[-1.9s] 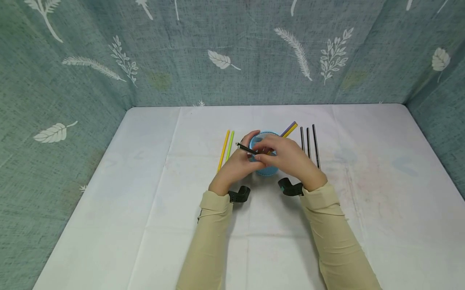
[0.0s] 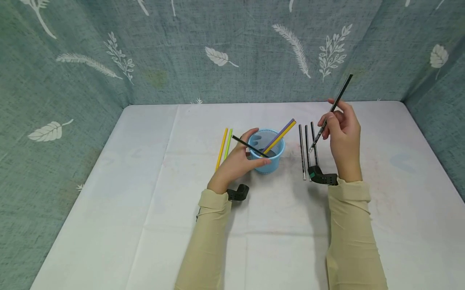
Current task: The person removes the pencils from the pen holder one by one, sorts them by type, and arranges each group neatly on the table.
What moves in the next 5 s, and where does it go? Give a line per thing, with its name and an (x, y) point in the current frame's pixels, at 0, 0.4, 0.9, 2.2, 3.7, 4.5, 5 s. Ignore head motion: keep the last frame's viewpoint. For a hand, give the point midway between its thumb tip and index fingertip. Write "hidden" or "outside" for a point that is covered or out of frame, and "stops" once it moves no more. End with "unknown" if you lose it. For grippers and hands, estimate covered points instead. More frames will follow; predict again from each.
black pencil: (331, 114) (325, 123) (327, 135) (323, 148) stops
left hand: (254, 144) (254, 144) (255, 144) (255, 144) (254, 142) (254, 142) (245, 139)
right hand: (319, 107) (317, 115) (320, 126) (314, 138) (273, 136) (261, 139) (260, 139)

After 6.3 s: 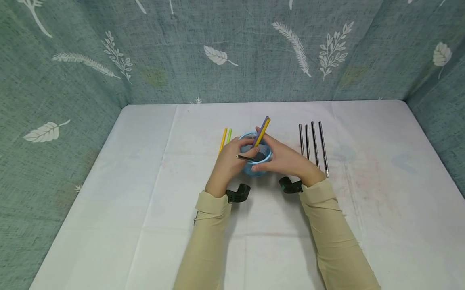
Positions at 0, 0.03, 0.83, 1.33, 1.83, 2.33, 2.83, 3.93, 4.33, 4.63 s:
purple pencil: (259, 135) (259, 135) (251, 133) (234, 127) (225, 124) (217, 123) (210, 128) (213, 147) stops
left hand: (249, 145) (248, 145) (245, 140) (237, 133) (229, 127) (220, 123) (211, 126) (205, 148) (205, 148) (207, 144)
right hand: (245, 147) (245, 147) (248, 145) (252, 144) (253, 145) (253, 145) stops

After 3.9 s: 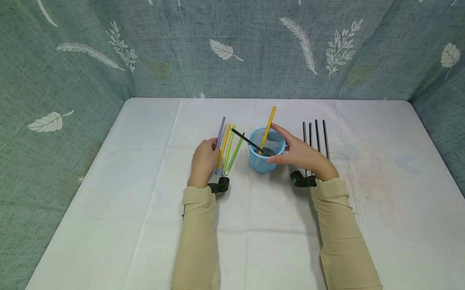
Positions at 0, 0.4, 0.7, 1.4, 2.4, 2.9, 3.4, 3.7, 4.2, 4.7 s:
black pencil: (251, 143) (251, 143) (251, 143) (251, 143) (251, 143) (251, 143) (251, 143) (257, 150) (264, 152) (283, 138)
left hand: (209, 143) (208, 144) (211, 140) (237, 140) (257, 141) stops
right hand: (260, 140) (261, 141) (262, 141) (263, 140) (269, 137) (262, 134) (252, 143) (250, 148) (252, 153) (262, 143)

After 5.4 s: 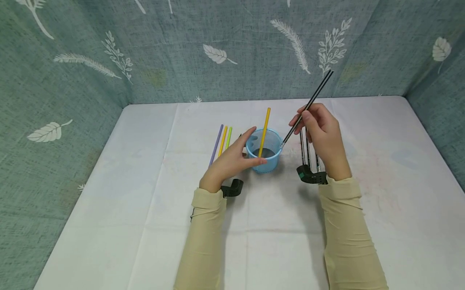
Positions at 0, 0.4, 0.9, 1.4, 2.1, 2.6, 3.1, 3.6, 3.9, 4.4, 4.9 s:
black pencil: (307, 109) (320, 105) (330, 111) (336, 120) (333, 133) (333, 138) (330, 144) stops
right hand: (291, 113) (305, 110) (317, 109) (327, 114) (325, 126) (325, 132) (323, 138) (323, 128) (318, 124) (298, 122) (271, 127)

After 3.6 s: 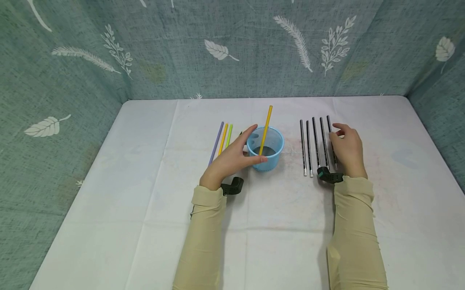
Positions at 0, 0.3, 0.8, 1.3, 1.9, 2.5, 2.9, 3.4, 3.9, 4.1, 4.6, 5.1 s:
yellow pencil: (266, 130) (266, 130) (266, 130) (266, 130) (266, 130) (266, 130) (266, 130) (266, 130) (256, 131) (254, 132) (247, 132) (238, 126)
left hand: (253, 141) (253, 141) (253, 142) (253, 141) (252, 141) (252, 141) (251, 137) (254, 132) (258, 131) (256, 131) (242, 129) (228, 125)
right hand: (324, 127) (319, 123) (299, 120) (273, 125) (260, 134) (258, 138) stops

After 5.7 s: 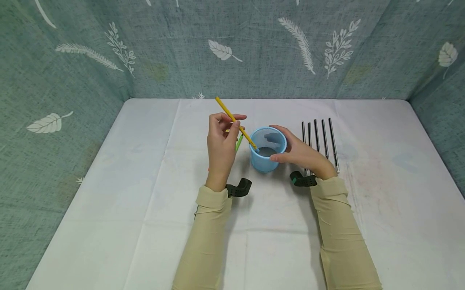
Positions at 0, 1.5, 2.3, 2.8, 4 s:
yellow pencil: (238, 125) (206, 125) (203, 131) (209, 138) (211, 144)
left hand: (226, 121) (198, 124) (198, 129) (204, 136) (206, 143)

